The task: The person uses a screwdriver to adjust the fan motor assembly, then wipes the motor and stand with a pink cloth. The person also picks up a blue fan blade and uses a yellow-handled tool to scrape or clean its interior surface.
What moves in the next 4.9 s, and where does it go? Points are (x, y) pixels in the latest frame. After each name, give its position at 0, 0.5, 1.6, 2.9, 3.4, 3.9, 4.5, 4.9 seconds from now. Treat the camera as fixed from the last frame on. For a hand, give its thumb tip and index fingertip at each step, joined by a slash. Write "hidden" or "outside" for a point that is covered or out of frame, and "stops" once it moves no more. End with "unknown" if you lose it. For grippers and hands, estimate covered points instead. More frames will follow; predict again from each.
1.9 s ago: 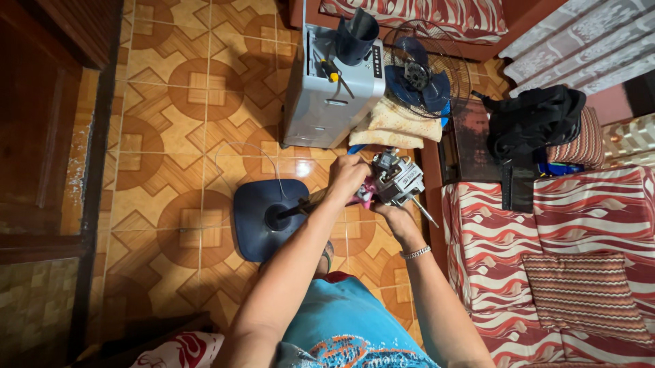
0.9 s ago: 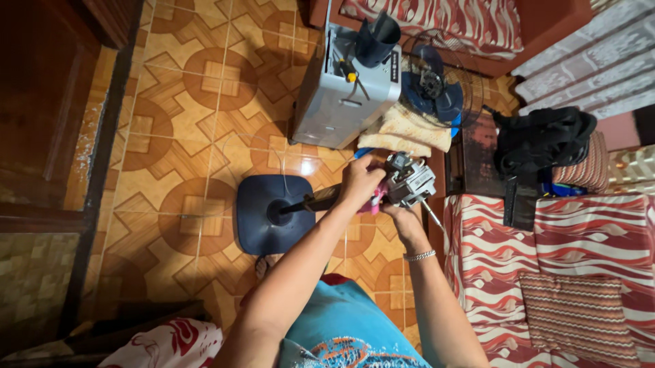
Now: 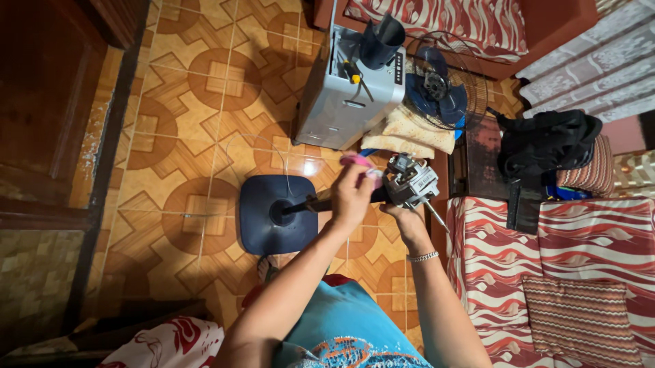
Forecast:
pedestal fan stand with exposed motor: (408, 185) (409, 187) (413, 187) (378, 170) (367, 167) (362, 161) (377, 158) (361, 161)
pink cloth: (358, 164) (380, 171) (367, 209) (351, 192) (330, 194) (294, 214) (318, 227) (342, 234)
left hand: (371, 174)/(368, 171) (378, 186)/(384, 179) (371, 193)/(368, 196) (352, 182)/(352, 173) (327, 182)/(331, 176) (287, 210)/(287, 206) (307, 217)/(310, 207) (344, 237)/(345, 225)
right hand: (384, 208)/(386, 185) (384, 210)/(383, 194) (384, 211)/(385, 188) (346, 186)/(351, 176) (333, 195)/(337, 183) (337, 187)/(339, 177) (348, 186)/(370, 150) (351, 244)/(347, 231)

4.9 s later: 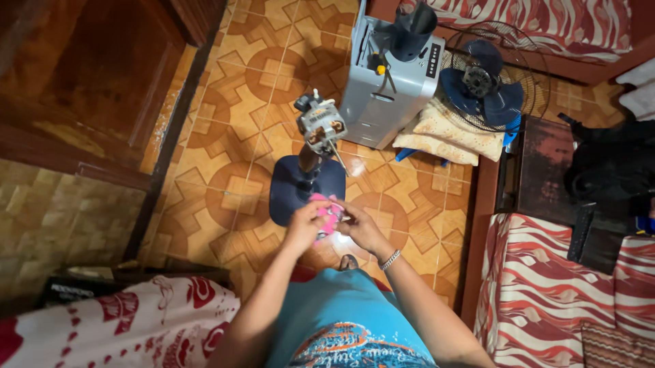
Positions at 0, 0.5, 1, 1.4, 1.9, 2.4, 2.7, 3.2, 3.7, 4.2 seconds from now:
pink cloth: (327, 215) (355, 220) (323, 162) (277, 180) (305, 174) (369, 202) (367, 209) (368, 212) (359, 210) (384, 168)
left hand: (327, 216)/(329, 205) (351, 221)/(352, 216) (327, 163)/(323, 162) (291, 179)/(289, 177) (304, 176)/(303, 173) (356, 209)/(359, 207) (355, 210)/(354, 209) (350, 212)/(344, 194) (362, 202)/(364, 199) (381, 154)/(382, 154)
right hand: (337, 227)/(337, 215) (364, 222)/(359, 211) (422, 228)/(420, 218) (442, 256)/(440, 253) (431, 246)/(430, 241) (385, 224)/(385, 211) (380, 210)/(375, 209) (381, 201)/(375, 204) (370, 201)/(368, 199) (424, 131)/(422, 134)

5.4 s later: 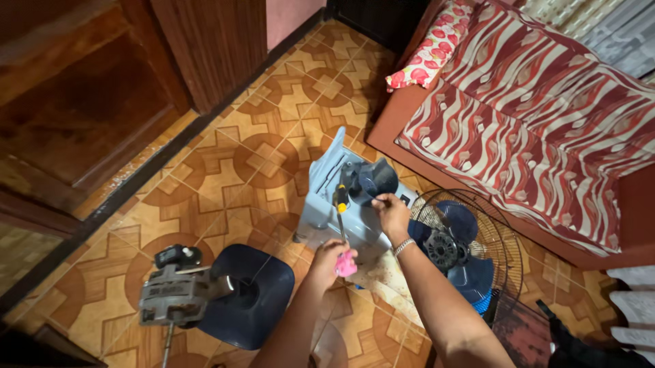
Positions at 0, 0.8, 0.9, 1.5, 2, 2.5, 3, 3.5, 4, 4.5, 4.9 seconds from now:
pink cloth: (346, 266) outside outside outside outside outside hidden hidden hidden hidden hidden
dark blue plastic motor cover: (372, 182) (326, 340) outside outside outside outside outside outside outside outside outside
yellow and gray toothbrush: (342, 229) (278, 308) (272, 338) outside outside outside outside outside outside outside outside
left hand: (345, 244)/(346, 245) (291, 347)/(297, 317) outside/(288, 351) outside outside outside outside outside outside outside outside
right hand: (375, 200)/(378, 199) outside/(349, 366) outside outside outside/(359, 343) (421, 356)/(389, 324) outside/(397, 337) outside/(383, 340) (374, 358)/(352, 339) (356, 359)/(336, 341) (353, 363)/(323, 339)

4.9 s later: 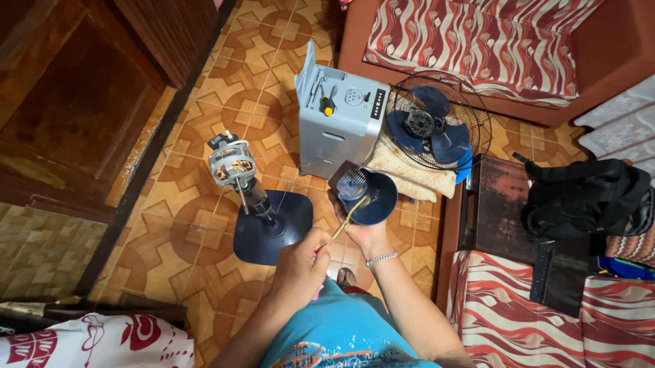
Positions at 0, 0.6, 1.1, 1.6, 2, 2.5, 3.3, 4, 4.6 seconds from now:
yellow and gray toothbrush: (347, 220) (356, 229) (364, 226) (375, 230) (379, 233) (382, 229) (375, 230) stops
left hand: (327, 248)/(329, 239) (339, 252)/(346, 239) (344, 248)/(350, 236) (356, 272)/(369, 250) (367, 266)/(373, 256) (373, 270)/(378, 254) (367, 266)/(372, 251) (369, 258)/(373, 244) (360, 268)/(373, 249)
right hand: (371, 189)/(345, 184) (385, 183)/(357, 174) (385, 188)/(357, 181) (398, 187)/(362, 180) (384, 184)/(356, 179) (384, 182)/(358, 175) (387, 187)/(360, 179) (381, 190)/(344, 183) (380, 189)/(349, 184)

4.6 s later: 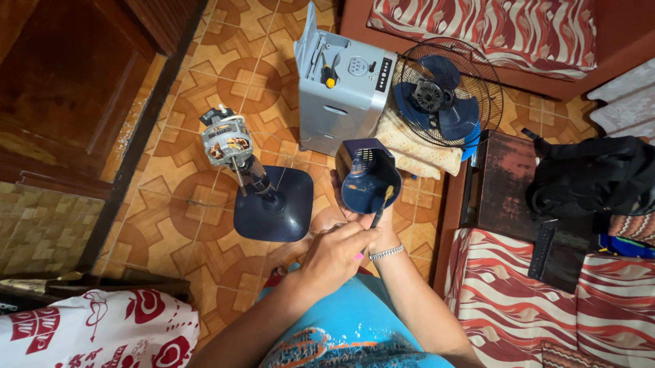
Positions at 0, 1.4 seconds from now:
yellow and gray toothbrush: (379, 214) (359, 191)
left hand: (361, 252)/(376, 233) (354, 227)/(362, 210)

